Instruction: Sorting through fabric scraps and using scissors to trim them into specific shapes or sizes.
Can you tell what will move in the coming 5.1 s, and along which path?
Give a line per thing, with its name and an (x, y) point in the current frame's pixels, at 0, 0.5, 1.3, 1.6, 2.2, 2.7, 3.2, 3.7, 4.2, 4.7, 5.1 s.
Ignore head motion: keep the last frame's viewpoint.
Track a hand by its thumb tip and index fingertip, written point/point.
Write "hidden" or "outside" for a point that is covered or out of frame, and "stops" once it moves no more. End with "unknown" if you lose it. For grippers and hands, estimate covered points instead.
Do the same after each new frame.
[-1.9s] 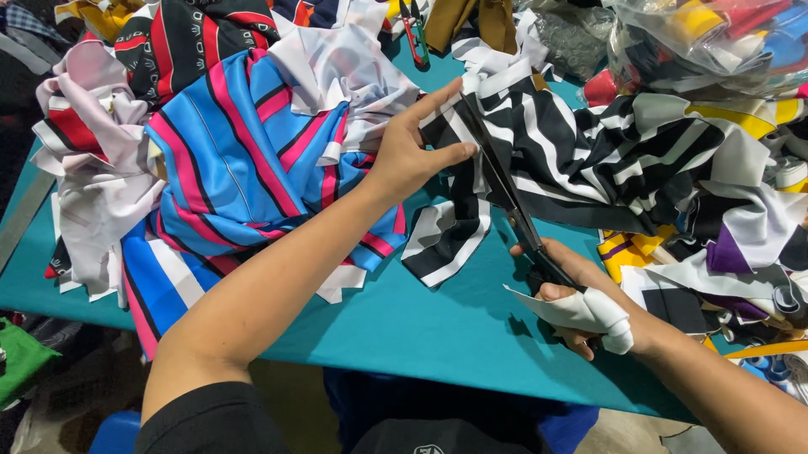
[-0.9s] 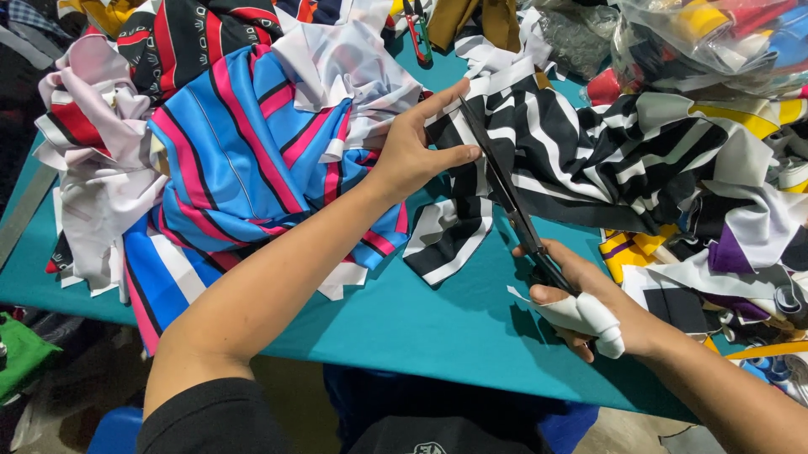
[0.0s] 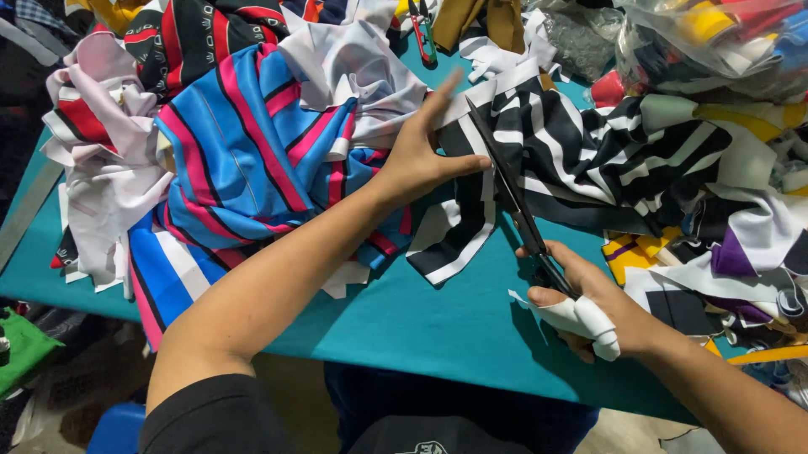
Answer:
left hand: (487, 162)/(467, 77) (464, 109)/(462, 112) (482, 146)/(480, 94) (483, 150)/(481, 95) (474, 127)/(475, 100) (474, 135)/(469, 92) (478, 145)/(478, 98) (476, 145)/(477, 102) (475, 148)/(477, 103) (487, 166)/(493, 120) (488, 172)/(491, 123)
right hand: (531, 292)/(513, 253) (529, 287)/(518, 247) (543, 291)/(521, 254) (540, 290)/(517, 253) (544, 288)/(522, 249) (539, 293)/(521, 246) (549, 292)/(519, 252) (537, 293)/(513, 254) stops

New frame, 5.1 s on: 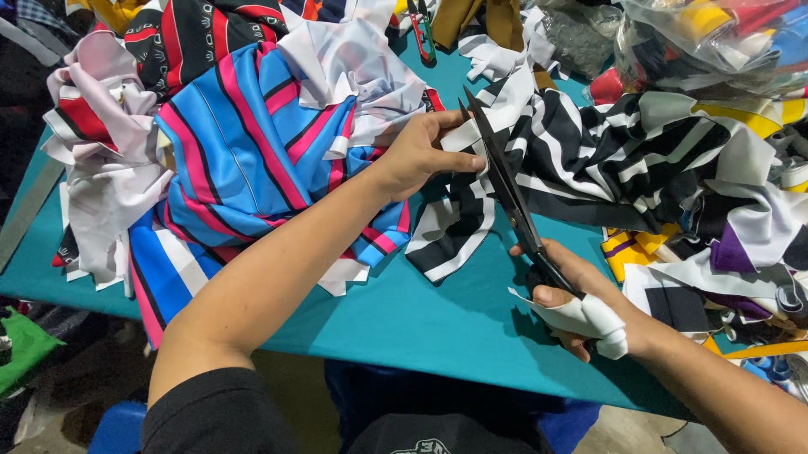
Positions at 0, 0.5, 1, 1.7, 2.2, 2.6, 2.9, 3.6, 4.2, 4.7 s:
large black tailor scissors: (519, 217) (517, 217) (512, 209) (558, 157) stops
narrow black-and-white fabric strip: (461, 228) (459, 230) (457, 231) (447, 246) (445, 243) (449, 244) (452, 243) (463, 246) (511, 204) (511, 204)
large black-and-white striped fabric: (579, 156) (577, 158) (580, 157) (596, 136) stops
left hand: (486, 168)/(489, 120) (487, 180)/(492, 134) (491, 190)/(498, 149) (489, 204)/(504, 201) (494, 202)/(502, 198) (488, 198)/(503, 194) (494, 200)/(503, 195) (496, 198)/(501, 202) (596, 236)/(620, 189) (648, 214)/(695, 184)
right hand: (531, 290)/(506, 252) (530, 289)/(506, 254) (532, 275)/(507, 244) (582, 222)/(586, 148) (630, 232)/(614, 213) (653, 220)/(664, 201) (624, 270)/(618, 237) (612, 223)/(625, 201) (617, 233)/(601, 202) (573, 260)/(582, 241)

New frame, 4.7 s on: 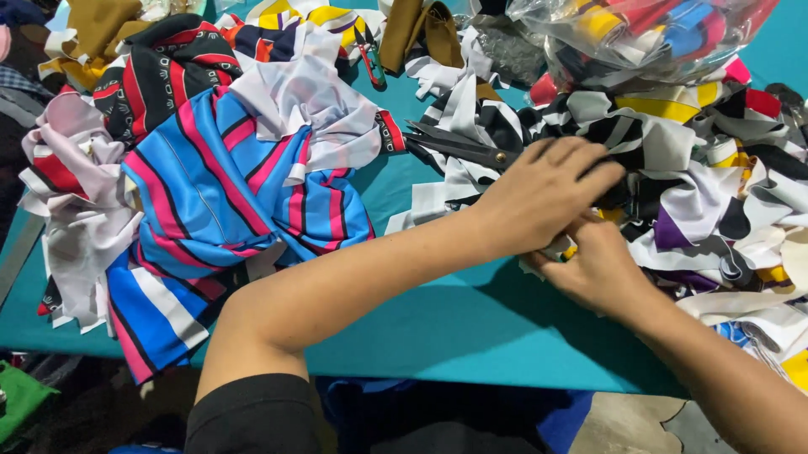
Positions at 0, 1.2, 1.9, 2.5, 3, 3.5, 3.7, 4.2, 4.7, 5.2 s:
narrow black-and-white fabric strip: (429, 207) (429, 207) (429, 207) (429, 207) (429, 207) (453, 215) (458, 218) (448, 220) (446, 234) (437, 251)
left hand: (587, 203)/(620, 171) (587, 258)/(635, 232) (631, 228)/(623, 223) (610, 162)/(644, 205) (613, 240)/(630, 243) (458, 247)/(467, 231) (462, 251)/(475, 228) (456, 246)/(463, 226) (454, 244)/(454, 236) (467, 248)/(467, 243)
right hand: (527, 255)/(534, 236) (535, 257)/(538, 256) (534, 239)/(537, 258) (550, 240)/(555, 261) (511, 287)/(510, 218) (554, 286)/(549, 238) (562, 242)/(558, 195) (529, 222)/(503, 213) (558, 238)/(529, 201) (480, 259)/(464, 224)

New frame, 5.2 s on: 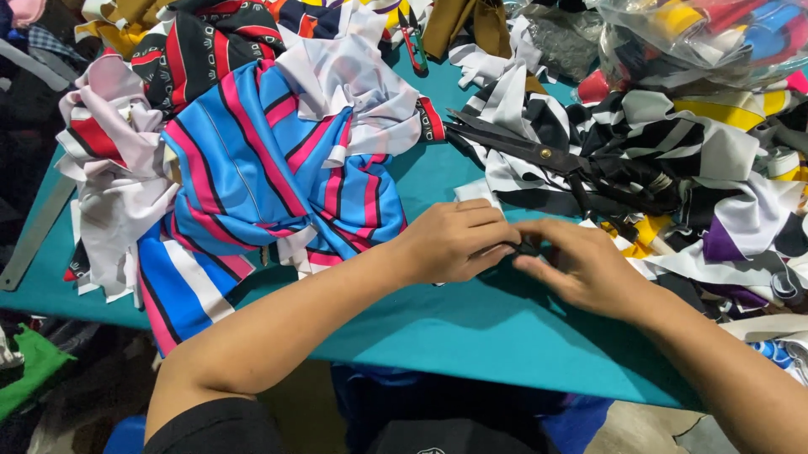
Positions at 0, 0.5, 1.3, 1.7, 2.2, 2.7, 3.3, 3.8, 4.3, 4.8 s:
narrow black-and-white fabric strip: (511, 246) (548, 226) (518, 204) (529, 214) (578, 238) (561, 236) (578, 258) (568, 257) (583, 233) (568, 215)
left hand: (513, 246)/(513, 241) (509, 253)/(508, 250) (507, 239)/(517, 180) (509, 254)/(532, 214) (512, 289)/(534, 277) (470, 235)/(521, 230) (562, 223)/(584, 232) (558, 213)/(613, 184) (545, 224)/(598, 189) (529, 191)/(543, 188)
right hand: (524, 258)/(509, 221) (619, 192)/(619, 182) (526, 260)/(528, 211) (575, 210)/(564, 207) (674, 164)/(664, 166) (593, 206)/(577, 177) (584, 246)/(571, 173) (585, 229)/(586, 171) (583, 232)/(587, 167) (577, 232)/(577, 172)

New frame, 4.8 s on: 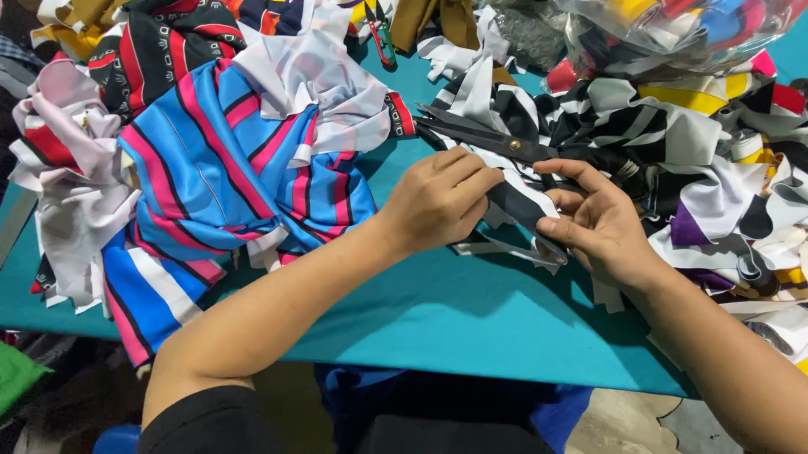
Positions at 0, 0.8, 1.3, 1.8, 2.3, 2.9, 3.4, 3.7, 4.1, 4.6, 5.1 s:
narrow black-and-white fabric strip: (520, 211) (523, 228) (506, 218) (517, 228) (508, 231) (498, 212) (495, 197) (509, 213) (517, 234) (516, 212) (525, 239)
left hand: (490, 187)/(502, 183) (506, 211)/(525, 191) (465, 179)/(498, 172) (482, 203)/(506, 198) (502, 218)/(510, 209) (466, 171)/(485, 178) (426, 151)/(461, 107) (468, 205)/(506, 145) (506, 233)/(517, 213) (470, 177)/(496, 168) (511, 231)/(525, 218)
right hand: (539, 225)/(538, 165) (527, 227)/(537, 211) (516, 244)/(508, 219) (530, 234)/(509, 221) (517, 243)/(509, 224) (522, 235)/(526, 236) (522, 238)/(514, 240) (535, 216)/(529, 218) (523, 228)/(521, 235) (531, 221)/(528, 229) (532, 231)/(523, 235)

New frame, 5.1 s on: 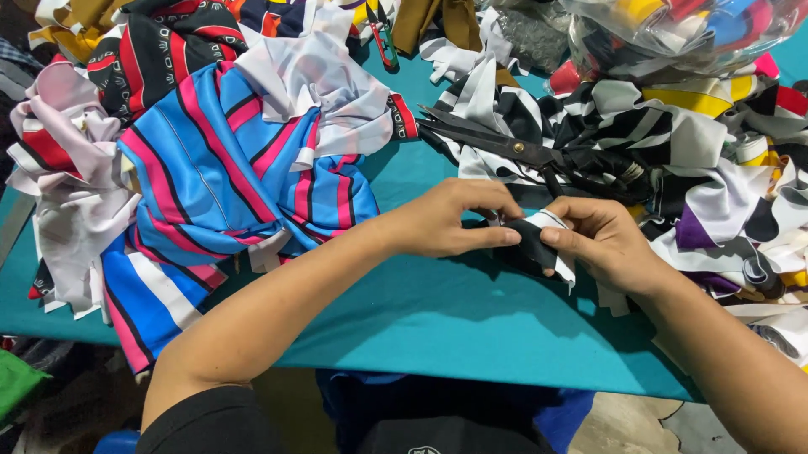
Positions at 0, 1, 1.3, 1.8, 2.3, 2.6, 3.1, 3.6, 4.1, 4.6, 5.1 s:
narrow black-and-white fabric strip: (533, 241) (486, 209) (470, 225) (492, 256) (466, 274) (439, 251) (471, 218) (474, 219) (514, 224) (514, 210) (511, 207)
left hand: (519, 232)/(534, 219) (466, 150)/(466, 164) (425, 175)/(430, 187) (471, 266)/(490, 215) (407, 262)/(413, 263) (360, 231)/(367, 228) (414, 227)/(427, 203) (428, 220)/(428, 216) (530, 221)/(529, 220) (523, 223)/(531, 179) (517, 208)/(511, 201)
right hand: (540, 233)/(531, 236) (541, 230)/(536, 232) (527, 245)/(517, 244) (513, 263)/(496, 262) (519, 274)/(500, 266) (514, 265)/(500, 269) (525, 232)/(518, 211) (536, 217)/(521, 204) (543, 221)/(535, 168) (546, 214)/(551, 158) (540, 204)/(545, 165)

